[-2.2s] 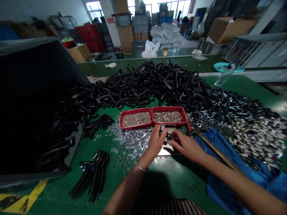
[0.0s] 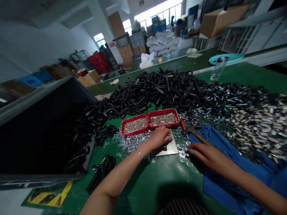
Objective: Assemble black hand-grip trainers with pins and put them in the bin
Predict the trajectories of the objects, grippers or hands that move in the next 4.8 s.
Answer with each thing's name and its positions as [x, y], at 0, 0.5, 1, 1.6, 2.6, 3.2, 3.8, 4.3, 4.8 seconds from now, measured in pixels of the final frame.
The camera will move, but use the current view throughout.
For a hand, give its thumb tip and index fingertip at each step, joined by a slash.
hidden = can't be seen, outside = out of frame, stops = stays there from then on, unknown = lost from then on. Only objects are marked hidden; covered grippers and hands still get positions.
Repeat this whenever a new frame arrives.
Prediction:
black hand-grip trainer with spring: [165, 145] [162, 142] [162, 142] [164, 144] [162, 143] [160, 137] [168, 140] [166, 146] [167, 149]
wooden-handled hammer: [205, 142] [208, 145] [209, 139] [192, 143] [182, 142] [196, 147] stops
left hand: [171, 136]/[169, 134] [158, 119]/[159, 120] [158, 127]/[159, 127] [166, 137]/[164, 139] [167, 150]/[161, 130] [156, 138]/[150, 127] [143, 108]/[144, 103] [155, 133]/[155, 137] [160, 136]/[160, 141]
right hand: [190, 150]/[187, 149] [203, 146]/[201, 138] [204, 139]/[203, 137] [188, 144]/[187, 141] [180, 142]/[177, 140] [161, 132]/[160, 129] [168, 128]/[167, 130] [164, 132]/[166, 137] [162, 136]/[164, 140]

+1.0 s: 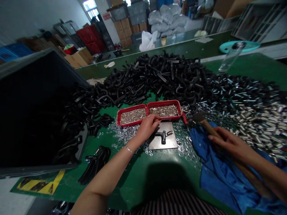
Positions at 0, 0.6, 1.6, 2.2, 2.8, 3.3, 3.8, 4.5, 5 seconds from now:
black hand-grip trainer with spring: [162, 136] [164, 139] [162, 138] [162, 133] [170, 136] [168, 142] [169, 146] [166, 147] [166, 140]
wooden-handled hammer: [216, 137] [197, 140] [185, 138] [199, 144] [199, 144] [199, 144] [199, 144] [199, 144] hidden
curved black grip handle: hidden hidden hidden hidden hidden [155, 140] [159, 138] [161, 141] [163, 132]
left hand: [159, 121]/[160, 120] [167, 132]/[165, 133] [167, 145]/[161, 123] [156, 133]/[151, 121] [142, 98]/[144, 93] [156, 127]/[155, 132] [162, 131]/[161, 135] [168, 151]/[157, 139] [165, 131]/[159, 127]
right hand: [209, 136]/[207, 134] [192, 141]/[189, 137] [182, 138]/[179, 136] [163, 127]/[162, 123] [170, 122]/[168, 124] [166, 127]/[168, 131] [163, 131]/[165, 134] [162, 140]/[161, 143] [171, 118]/[168, 119]

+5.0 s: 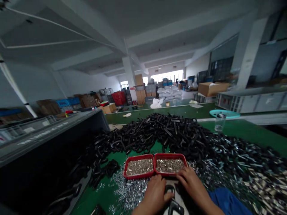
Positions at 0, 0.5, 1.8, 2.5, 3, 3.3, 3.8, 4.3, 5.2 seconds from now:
black hand-grip trainer with spring: [174, 204] [166, 199] [166, 199] [168, 207] [172, 203] [171, 204] [170, 200] [168, 205] [167, 202]
wooden-handled hammer: hidden hidden hidden outside [196, 203] [193, 199] [214, 210] [232, 214] [232, 214]
red-handled pick tool: [193, 177] [193, 177] [193, 177] [193, 177] [193, 177] [193, 177] [192, 176] [192, 176] [173, 176]
curved black grip handle: [170, 192] [161, 193] [161, 193] [165, 188] [165, 190] [164, 191] [165, 189] [172, 205] [173, 207]
left hand: [173, 192]/[166, 185] [162, 163]/[163, 164] [161, 164]/[162, 163] [165, 192]/[165, 195] [174, 210]/[170, 194] [172, 209]/[169, 194] [170, 205]/[164, 183] [166, 206]/[162, 192] [167, 204]/[162, 191]
right hand: [177, 174]/[175, 175] [170, 166]/[169, 165] [173, 184]/[174, 186] [190, 195]/[193, 190] [195, 203]/[190, 193] [190, 200]/[186, 194] [206, 199]/[203, 193] [192, 182]/[198, 185] [169, 180]/[170, 181]

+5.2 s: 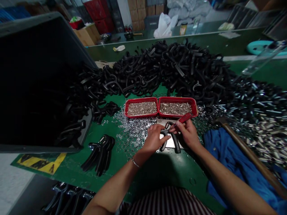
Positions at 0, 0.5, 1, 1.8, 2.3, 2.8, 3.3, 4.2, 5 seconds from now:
red-handled pick tool: [184, 119] [184, 120] [176, 125] [183, 119] [175, 123] [202, 124] stops
left hand: [170, 137]/[166, 129] [169, 138]/[165, 129] [169, 138]/[166, 129] [168, 138]/[165, 128] [168, 137]/[166, 129] [168, 132]/[168, 124] [137, 107]/[138, 107] [136, 111]/[137, 109] [137, 111]/[138, 110]
right hand: [178, 122]/[178, 122] [177, 122]/[178, 123] [170, 128]/[172, 127] [177, 123]/[178, 123] [172, 126]/[173, 126] [206, 122]/[211, 120] [148, 108]/[150, 109] [147, 105]/[147, 105] [172, 133]/[172, 133]

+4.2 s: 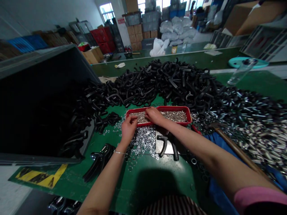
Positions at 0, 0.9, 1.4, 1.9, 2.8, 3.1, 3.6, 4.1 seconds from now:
wooden-handled hammer: [238, 152] [238, 152] [238, 152] [226, 150] [201, 148] [189, 143] [202, 154] [204, 152]
left hand: [136, 120]/[137, 118] [137, 120]/[138, 120] [167, 138]/[166, 139] [169, 140]/[168, 142] [138, 116]/[138, 117] [140, 115]/[140, 115] [164, 129]/[165, 131] [166, 129]/[167, 130]
right hand: [146, 114]/[146, 115] [169, 139]/[170, 140] [178, 141]/[174, 139] unknown

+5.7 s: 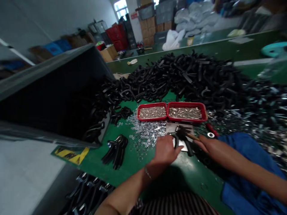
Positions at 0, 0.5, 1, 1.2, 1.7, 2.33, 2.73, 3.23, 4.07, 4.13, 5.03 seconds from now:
black hand-grip trainer with spring: [182, 140] [125, 143] [118, 148] stops
wooden-handled hammer: [200, 140] [224, 151] [263, 169] stops
curved black grip handle: [188, 145] [126, 147] hidden hidden hidden hidden hidden hidden hidden hidden hidden
steel coil spring: hidden hidden hidden hidden hidden [281, 151] outside [189, 127] [190, 129] [190, 129] [192, 127]
small metal ring: hidden hidden hidden hidden hidden hidden [171, 147] [183, 129] [185, 130] [186, 130] [187, 128]
left hand: [182, 146]/[175, 141] [120, 150]/[120, 148] [133, 143]/[134, 136] [139, 141]/[136, 135] [166, 158]/[165, 154] [164, 150]/[163, 151] [172, 145]/[171, 144] [184, 127]/[182, 127] [175, 130]/[172, 126] [156, 120]/[153, 121] [161, 117]/[159, 114]

